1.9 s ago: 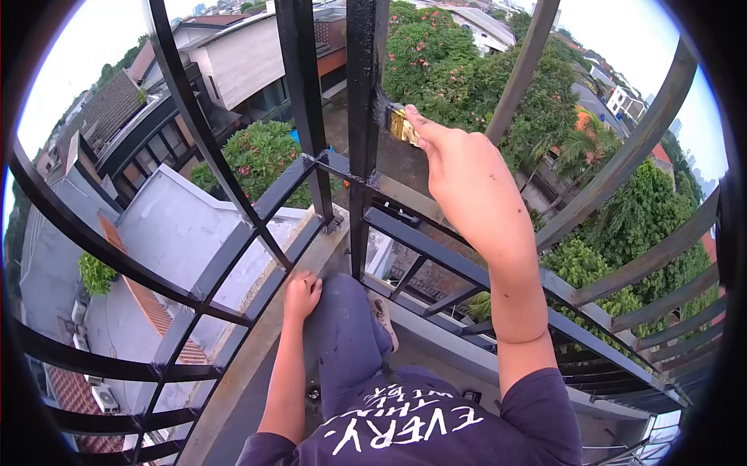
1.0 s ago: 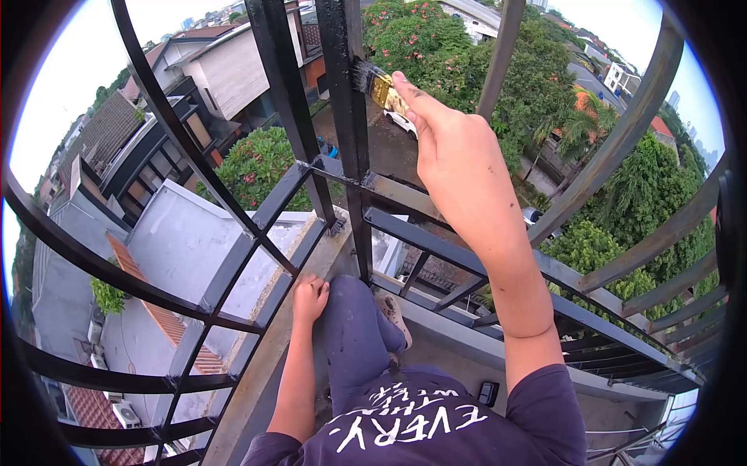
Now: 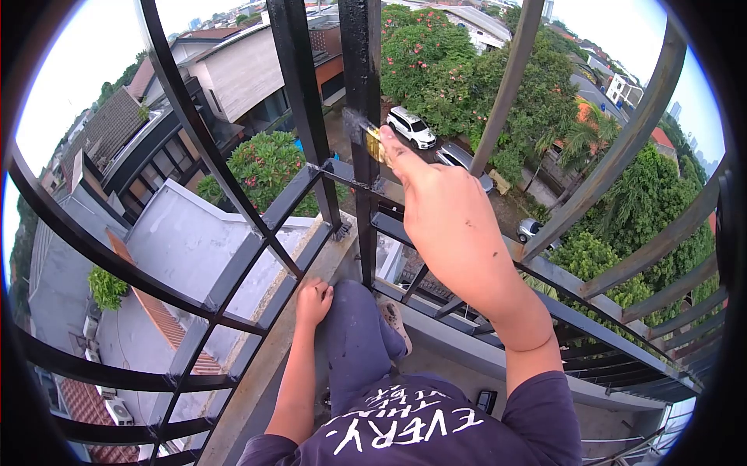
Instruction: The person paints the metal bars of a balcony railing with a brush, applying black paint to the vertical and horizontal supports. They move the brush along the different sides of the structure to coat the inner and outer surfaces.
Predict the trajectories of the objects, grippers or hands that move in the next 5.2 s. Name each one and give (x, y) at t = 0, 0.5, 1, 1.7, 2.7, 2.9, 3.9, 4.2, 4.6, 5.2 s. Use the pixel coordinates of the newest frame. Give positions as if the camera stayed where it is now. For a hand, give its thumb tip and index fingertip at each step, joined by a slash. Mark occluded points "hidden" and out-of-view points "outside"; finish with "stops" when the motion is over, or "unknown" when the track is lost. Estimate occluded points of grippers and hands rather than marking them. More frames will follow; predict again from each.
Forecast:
paintbrush with gold ferrule: (375, 143) (392, 167) (432, 36) (399, 107) (408, 83) (408, 133) (407, 52) (402, 40) (404, 52) (429, 14)
right hand: (412, 190)/(392, 133) (412, 204)/(401, 183) (437, 86)/(441, 50) (429, 120)/(422, 121) (427, 111)/(418, 113) (431, 130)/(426, 132) (438, 61)/(417, 35) (431, 52)/(411, 29) (432, 68)/(416, 45) (460, 49)/(437, 21)

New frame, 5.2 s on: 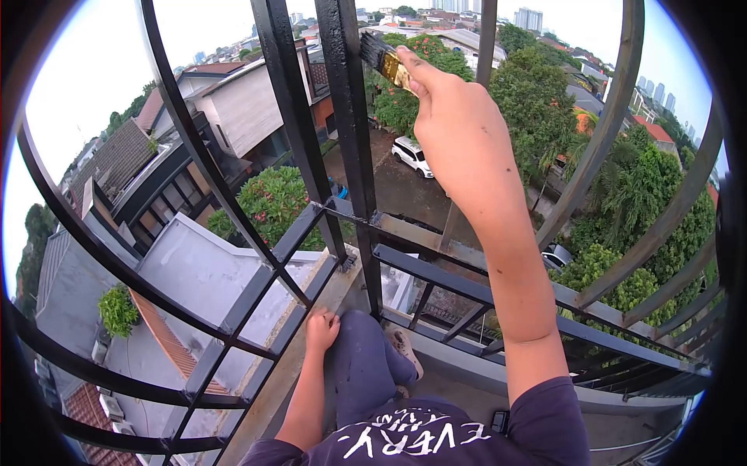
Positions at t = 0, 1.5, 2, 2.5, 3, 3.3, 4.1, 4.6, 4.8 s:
paintbrush with gold ferrule: (394, 70) (380, 43) (366, 30) (395, 21) (370, 54) (373, 62) outside outside outside
right hand: (422, 99)/(403, 74) (409, 36)/(394, 21) (381, 22)/(370, 9) (416, 13)/(405, 1) (385, 50)/(372, 34) (396, 65)/(387, 42) outside outside outside

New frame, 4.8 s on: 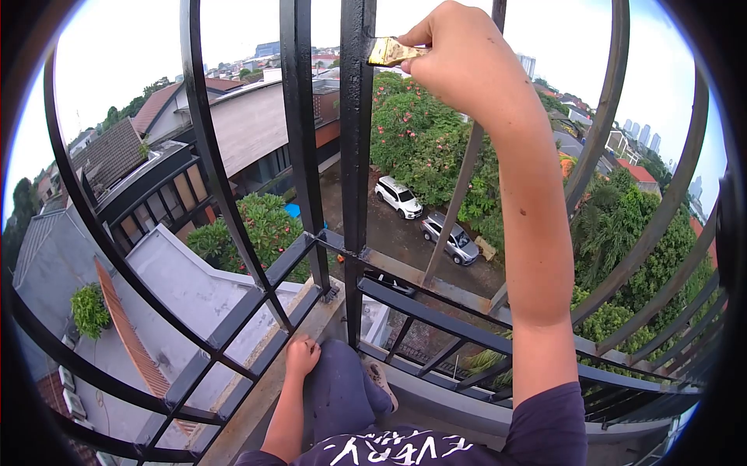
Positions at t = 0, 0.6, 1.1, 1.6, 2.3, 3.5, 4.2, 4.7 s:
paintbrush with gold ferrule: (385, 51) (389, 35) (402, 53) (395, 41) (388, 77) outside outside (389, 0)
right hand: (416, 56)/(410, 57) (408, 43)/(406, 20) (428, 56)/(426, 37) (417, 57)/(422, 31) (413, 73)/(412, 57) outside outside (411, 7)/outside

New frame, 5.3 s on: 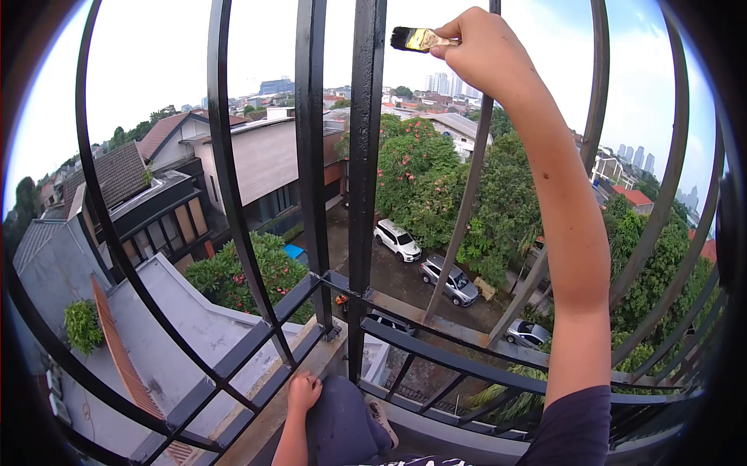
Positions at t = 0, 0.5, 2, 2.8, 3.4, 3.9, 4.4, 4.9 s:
paintbrush with gold ferrule: (420, 40) (401, 90) (397, 1) outside (400, 10) (391, 33) outside outside
right hand: (436, 49)/(440, 35) (421, 88)/(418, 76) outside outside (418, 10)/(433, 10) (422, 26)/(427, 30) outside outside

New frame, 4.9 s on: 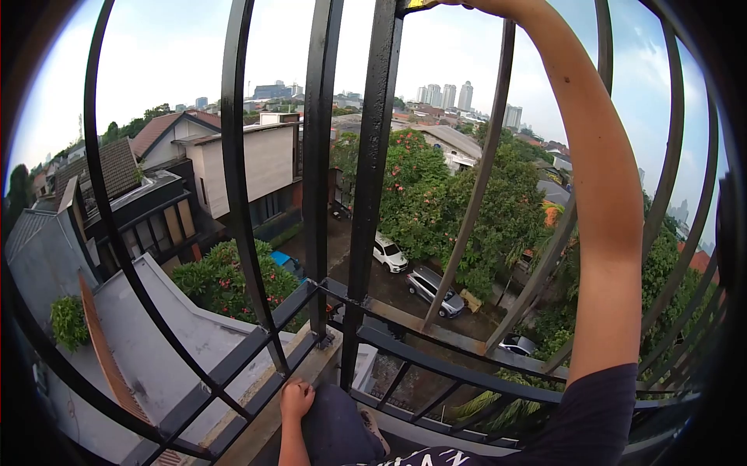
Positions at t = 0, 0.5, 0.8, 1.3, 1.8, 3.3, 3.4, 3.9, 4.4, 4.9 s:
paintbrush with gold ferrule: (419, 3) (424, 23) (425, 7) outside (425, 14) (392, 312) (392, 295) (378, 301) (386, 302) (380, 297)
right hand: outside (442, 22)/(451, 16) (445, 4)/outside outside (446, 15)/(451, 9) (403, 322)/(406, 314) (403, 306)/(407, 306) (396, 290)/(396, 287) (400, 291)/(400, 285) (401, 285)/(399, 282)

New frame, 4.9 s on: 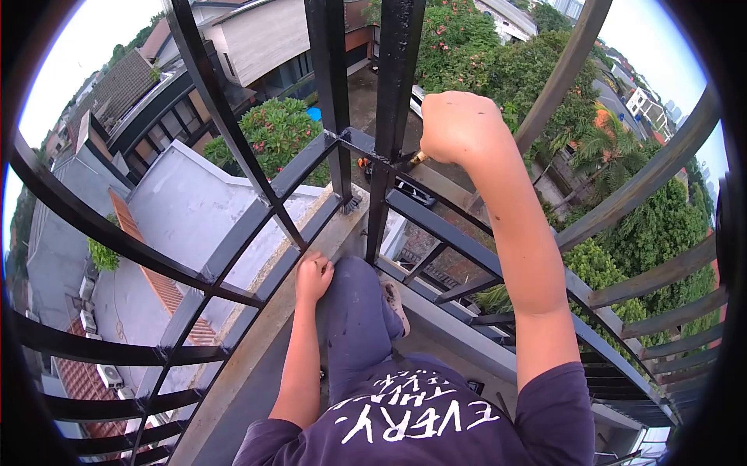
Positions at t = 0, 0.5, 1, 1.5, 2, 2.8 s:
paintbrush with gold ferrule: (418, 158) (428, 170) (406, 237) (398, 218) (424, 287) (434, 311)
right hand: (449, 144)/(447, 140) (455, 173)/(451, 168) (410, 261)/(419, 257) (402, 238)/(407, 240) (441, 287)/(419, 302) (451, 305)/(424, 320)

